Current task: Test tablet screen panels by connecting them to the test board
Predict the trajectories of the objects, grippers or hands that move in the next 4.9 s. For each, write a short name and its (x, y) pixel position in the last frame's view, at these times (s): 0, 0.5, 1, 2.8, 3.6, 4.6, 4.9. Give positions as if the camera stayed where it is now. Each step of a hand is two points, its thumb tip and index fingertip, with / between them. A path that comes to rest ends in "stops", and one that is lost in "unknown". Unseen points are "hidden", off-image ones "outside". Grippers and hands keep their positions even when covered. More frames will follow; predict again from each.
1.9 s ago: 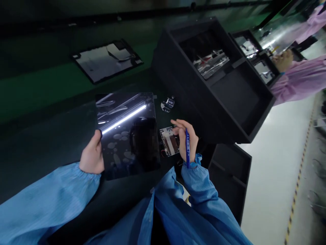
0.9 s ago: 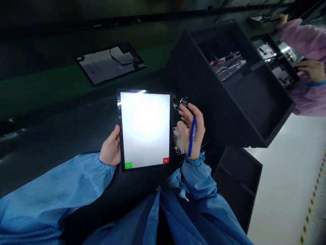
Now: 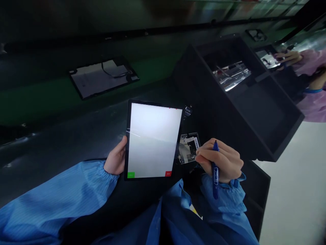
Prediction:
tablet screen panel: (154, 140) (155, 151) (155, 150) (152, 153) (151, 140) (144, 131) (146, 130)
blue pen: (215, 169) (182, 132) (194, 127) (192, 113) (161, 155) (195, 149) (195, 148)
clear protective film: hidden (156, 149) (127, 128) (107, 134) (151, 139) hidden hidden
left hand: (129, 135)/(141, 134) (138, 140)/(151, 142) (136, 139)/(150, 140) (132, 138)/(138, 133) (130, 133)/(144, 133) (119, 131)/(129, 129) (119, 129)/(133, 126)
right hand: (195, 158)/(195, 160) (156, 119)/(158, 129) (176, 134)/(187, 107) (181, 100)/(172, 99) (149, 156)/(145, 144) (190, 138)/(187, 137) (190, 137)/(187, 136)

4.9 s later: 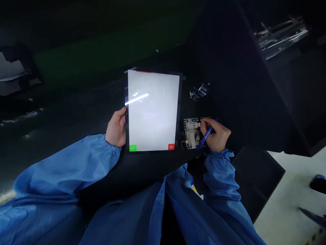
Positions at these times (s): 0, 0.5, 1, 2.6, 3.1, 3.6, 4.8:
tablet screen panel: (153, 111) (153, 110) (154, 110) (151, 113) (131, 74) (99, 10) (30, 42)
tablet screen panel: (280, 33) (280, 33) (280, 33) (280, 33) (280, 33) (280, 33) outside
blue pen: (207, 135) (207, 136) (207, 136) (188, 136) (201, 107) (216, 141) (209, 141)
left hand: (125, 109)/(140, 106) (125, 109)/(140, 106) (124, 112)/(136, 109) (138, 120)/(137, 112) unknown
right hand: (203, 122)/(199, 120) (203, 122)/(199, 120) (204, 123)/(200, 121) (187, 132)/(192, 125) (199, 99)/(203, 87) (214, 126)/(216, 122) (213, 130)/(215, 127)

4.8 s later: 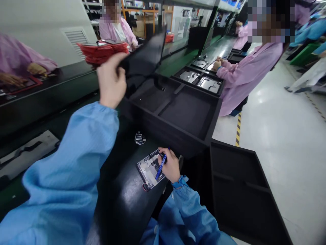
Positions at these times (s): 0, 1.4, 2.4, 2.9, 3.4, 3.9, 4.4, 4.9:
tablet screen panel: (144, 60) (109, 169) (106, 172) (109, 168) (111, 168) (111, 168) (111, 168) (109, 174)
blue pen: (161, 167) (130, 186) (118, 158) (147, 158) (152, 162) (152, 162) (150, 163) (150, 170)
left hand: (123, 73)/(128, 59) (103, 180)/(106, 165) (94, 173)/(101, 161) (128, 165)/(129, 162) (132, 167)/(134, 165) (133, 167)/(134, 165) (134, 167)/(135, 166) (96, 178)/(95, 164)
right hand: (160, 156)/(158, 154) (106, 188)/(117, 192) (99, 159)/(111, 152) (133, 153)/(138, 151) (140, 155)/(142, 155) (140, 156)/(141, 156) (139, 163)/(139, 157) (137, 173)/(132, 157)

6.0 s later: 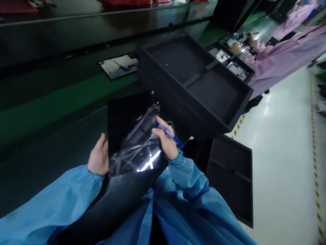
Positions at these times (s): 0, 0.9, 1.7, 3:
tablet screen panel: (134, 135) hidden (118, 132) hidden
blue pen: (171, 135) (172, 135) (143, 140) (160, 140)
right hand: (153, 128)/(151, 115) (167, 125)/(165, 129) (130, 138)/(145, 111) (142, 136)/(148, 138)

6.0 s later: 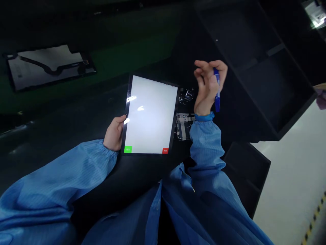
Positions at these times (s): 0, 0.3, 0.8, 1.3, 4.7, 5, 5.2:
tablet screen panel: (150, 116) (150, 116) (149, 114) (147, 116) (121, 71) stops
blue pen: (217, 90) (162, 124) (196, 127) (194, 131) hidden (256, 187) (259, 169)
left hand: (127, 115)/(136, 110) (127, 116)/(141, 112) (125, 116)/(137, 115) (121, 122)/(120, 122) (245, 104)/(236, 101) (244, 98)/(239, 97) (249, 95)/(243, 92)
right hand: (210, 73)/(203, 62) (153, 139)/(144, 105) (183, 115)/(179, 111) (194, 118)/(191, 118) unknown

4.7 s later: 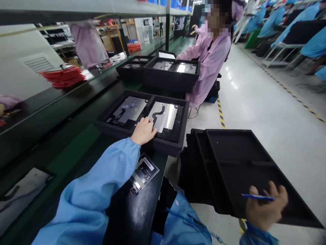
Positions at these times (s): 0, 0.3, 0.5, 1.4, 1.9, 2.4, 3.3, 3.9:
tablet screen panel: (164, 118) (164, 118) (164, 118) (167, 117) (159, 113) (91, 196) (101, 194) (100, 193)
blue pen: hidden (211, 176) (191, 165) (185, 166) (185, 165) (186, 162) (116, 212) (115, 204)
left hand: (155, 128)/(152, 128) (151, 126)/(152, 125) (151, 123)/(151, 121) (153, 117)/(151, 115) (143, 108)/(144, 108) (69, 216)/(64, 204) (84, 221)/(87, 201) (82, 221)/(85, 201)

